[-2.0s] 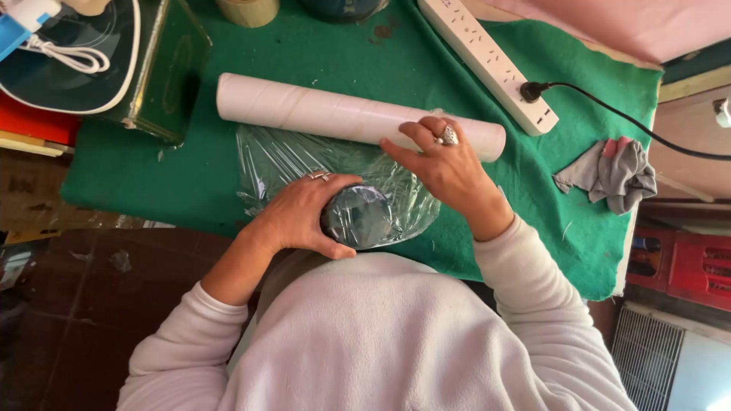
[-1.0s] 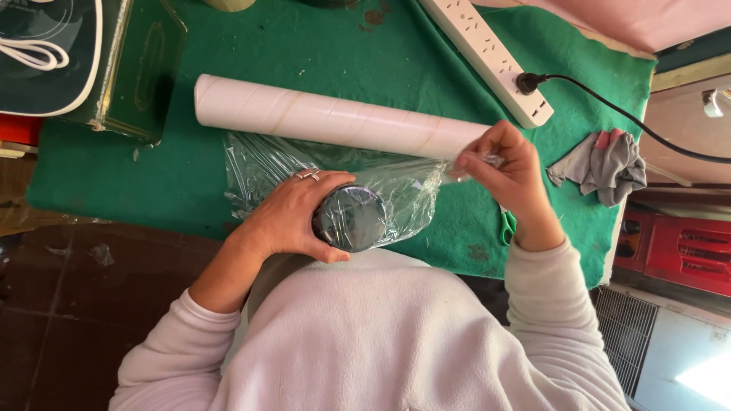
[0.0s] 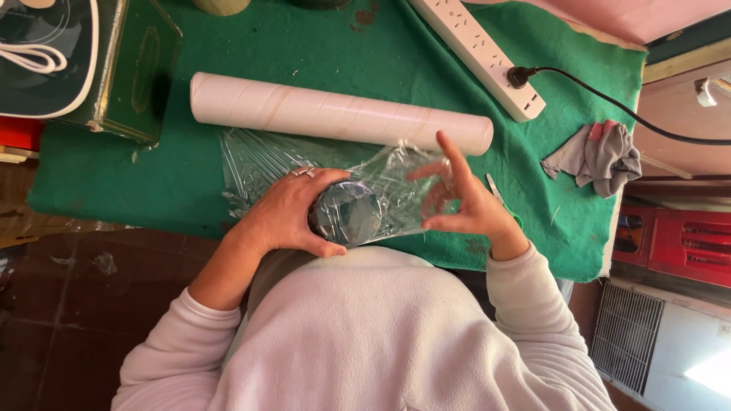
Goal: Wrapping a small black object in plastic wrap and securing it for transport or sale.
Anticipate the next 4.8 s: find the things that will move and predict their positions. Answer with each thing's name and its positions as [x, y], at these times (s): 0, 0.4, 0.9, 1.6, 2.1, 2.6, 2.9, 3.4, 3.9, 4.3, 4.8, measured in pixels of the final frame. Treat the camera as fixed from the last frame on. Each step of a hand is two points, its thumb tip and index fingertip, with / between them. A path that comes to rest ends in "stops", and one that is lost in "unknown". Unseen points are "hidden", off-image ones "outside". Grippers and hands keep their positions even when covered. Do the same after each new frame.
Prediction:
sheet of clear plastic wrap: [340, 182] [344, 188] [346, 187] [342, 186] [346, 189] [335, 191] [324, 199] [316, 195] [321, 193] stops
left hand: [337, 253]/[345, 173] [338, 252]/[345, 174] [337, 248]/[346, 173] [337, 246]/[345, 173] [339, 245]/[347, 171] [338, 252]/[346, 175] [339, 250]/[337, 157] [269, 198]/[251, 194] [274, 217]/[262, 213] [254, 215]/[249, 218] [256, 234]/[250, 231]
right hand: [430, 228]/[446, 133] [464, 236]/[455, 222] [451, 239]/[472, 187] [471, 207]/[468, 194] [387, 260]/[396, 189] [413, 245]/[436, 170] [364, 272]/[348, 195] [358, 277]/[330, 202] stops

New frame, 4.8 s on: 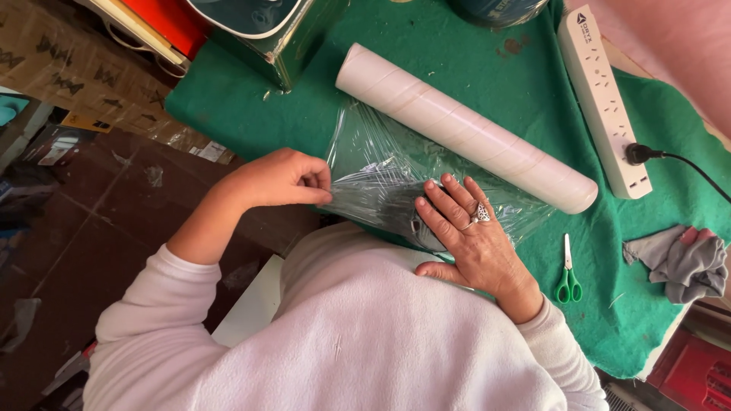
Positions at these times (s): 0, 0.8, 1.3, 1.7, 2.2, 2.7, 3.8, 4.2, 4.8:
small black round container: [418, 219] [429, 215] [434, 213] [434, 213] [435, 217] [436, 222] [430, 222] [431, 222] [422, 228]
sheet of clear plastic wrap: [418, 186] [440, 192] [434, 197] [438, 194] [438, 194] [442, 200] [429, 199] [428, 199] [406, 207]
green-handled scissors: [568, 272] [568, 272] [568, 272] [562, 266] [562, 273] [561, 262] [541, 234] [533, 227] [522, 221]
left hand: [329, 202]/[321, 197] [395, 263]/[441, 167] [365, 241]/[396, 166] [389, 191]/[392, 128] [469, 247]/[477, 182] [470, 240]/[483, 151] [459, 236]/[481, 144] [459, 239]/[479, 146] [457, 205]/[461, 125]
right hand: [416, 274]/[419, 200] [434, 275]/[461, 189] [456, 275]/[489, 209] [558, 276]/[575, 261] [554, 293]/[566, 274] [552, 285]/[560, 261] [550, 249]/[537, 238] [543, 242]/[530, 233] [527, 237]/[516, 229]

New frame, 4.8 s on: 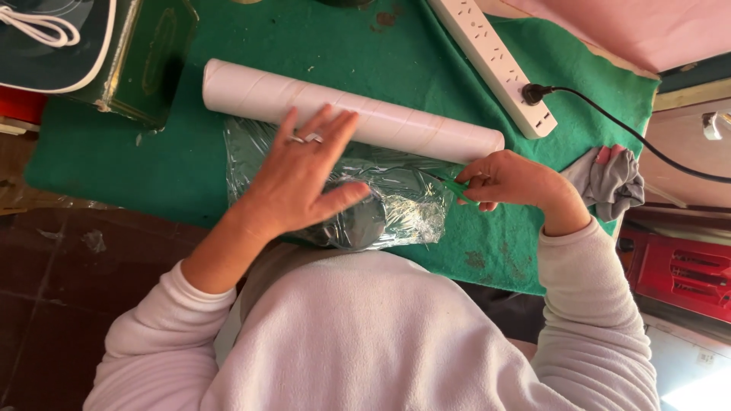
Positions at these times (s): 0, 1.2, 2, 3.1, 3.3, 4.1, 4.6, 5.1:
roll of plastic wrap: [353, 114] [344, 118] [328, 120] [333, 117] [335, 119] [374, 115] [377, 96] [381, 82]
sheet of clear plastic wrap: [345, 188] [345, 188] [345, 188] [345, 188] [345, 188] [345, 188] [345, 188] [350, 212]
green-handled scissors: [450, 184] [404, 172] [354, 171] [273, 166] [252, 182] [516, 194] [505, 203] [514, 189]
left hand: [368, 195]/[349, 113] [284, 126]/[261, 89] [282, 125]/[259, 91] [285, 120]/[265, 90] [283, 116]/[266, 86] [303, 132]/[289, 63] [318, 103]/[318, 42] [328, 180]/[334, 157]
right hand: [465, 196]/[455, 191] [426, 189]/[422, 183] [381, 177]/[377, 176] [295, 176]/[312, 170] [278, 189]/[282, 172] [511, 206]/[518, 198] [479, 209]/[489, 193] [394, 190]/[394, 158]

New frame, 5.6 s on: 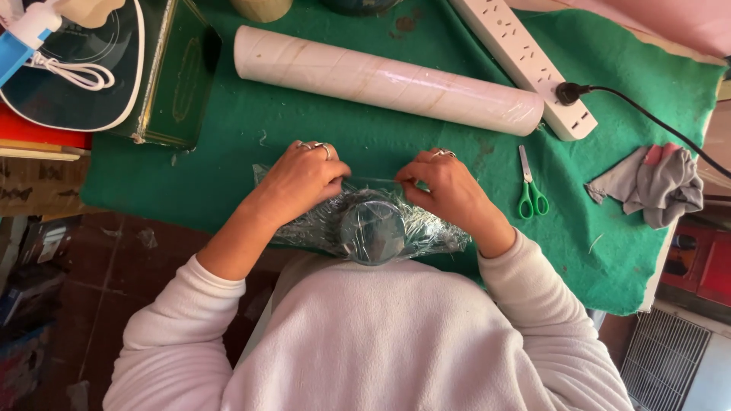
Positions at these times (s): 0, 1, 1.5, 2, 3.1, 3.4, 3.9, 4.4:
small black round container: [371, 229] [374, 223] [371, 215] [368, 213] [371, 216] [370, 213] [369, 211] [382, 203]
sheet of clear plastic wrap: [368, 215] [369, 219] [359, 211] [358, 205] [359, 208] [359, 205] [360, 202] [377, 194]
left hand: [335, 181]/[343, 170] [349, 272]/[379, 168] [365, 254]/[376, 178] [364, 254]/[370, 178] [364, 253]/[372, 175] [364, 250]/[370, 161] [361, 250]/[367, 159] [371, 236]/[379, 143]
right hand: [408, 190]/[400, 181] [418, 261]/[403, 181] [435, 215]/[421, 206] [403, 190]/[400, 156] [407, 242]/[369, 171] [398, 235]/[364, 146] [420, 218]/[402, 140] [374, 237]/[379, 146]

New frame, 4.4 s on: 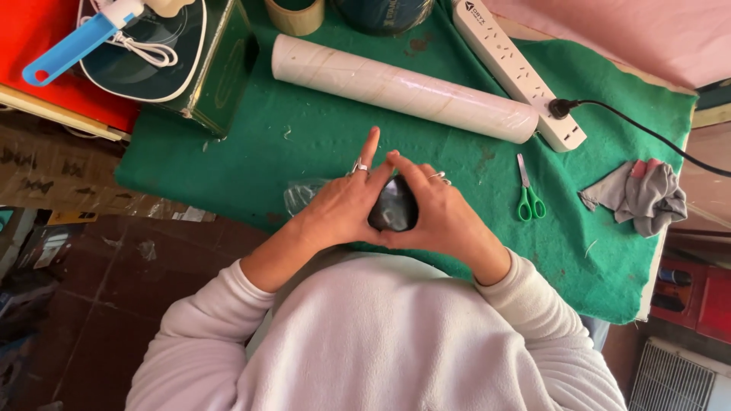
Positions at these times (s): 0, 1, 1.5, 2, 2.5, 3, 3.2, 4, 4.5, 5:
sheet of clear plastic wrap: [385, 205] [399, 186] [390, 187] [404, 189] [407, 188] [408, 190] [412, 188] [414, 192] [404, 183] [404, 181]
left hand: [381, 240]/[392, 155] [387, 244]/[383, 164] [396, 235]/[384, 150] [390, 240]/[373, 145] [401, 202]/[395, 155] [406, 154]/[402, 154] [402, 151]/[397, 153] [413, 133]/[417, 128] [386, 161]/[395, 160] [379, 161]/[393, 157]
right hand: [385, 238]/[394, 153] [414, 231]/[411, 177] [402, 192]/[399, 175] [460, 168]/[457, 171] [443, 170]/[440, 145] [458, 160]/[456, 153] [472, 159]/[474, 154] [453, 213]/[434, 166] [432, 187]/[422, 174] [405, 175]/[409, 166]

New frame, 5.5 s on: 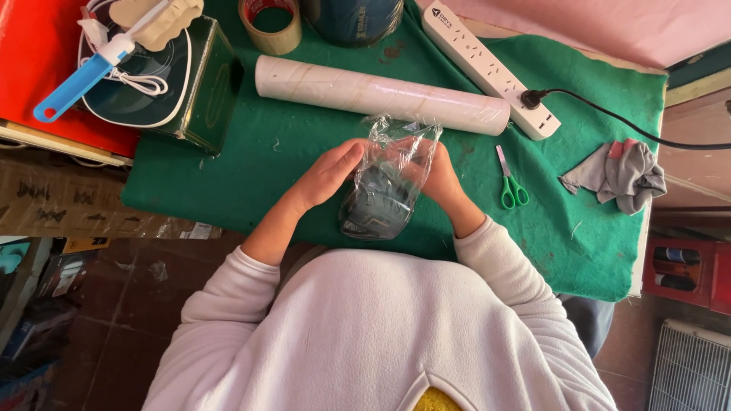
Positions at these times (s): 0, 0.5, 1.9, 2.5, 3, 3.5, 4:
small black round container: [378, 207] [378, 207] [378, 223] [386, 223] [384, 226] [383, 220] [402, 172]
sheet of clear plastic wrap: [387, 176] [387, 180] [387, 195] [389, 196] [386, 201] [384, 194] [400, 143]
left hand: [359, 149]/[378, 149] [371, 151]/[386, 150] [405, 181]/[389, 183] [397, 178]/[387, 185] [395, 183]/[388, 185] [394, 167]/[392, 172] [406, 110]/[395, 107]
right hand: [391, 159]/[390, 152] [422, 162]/[403, 151] [409, 215]/[411, 190] [405, 184]/[399, 180] [406, 190]/[397, 187] [405, 183]/[400, 185] [417, 122]/[418, 123]

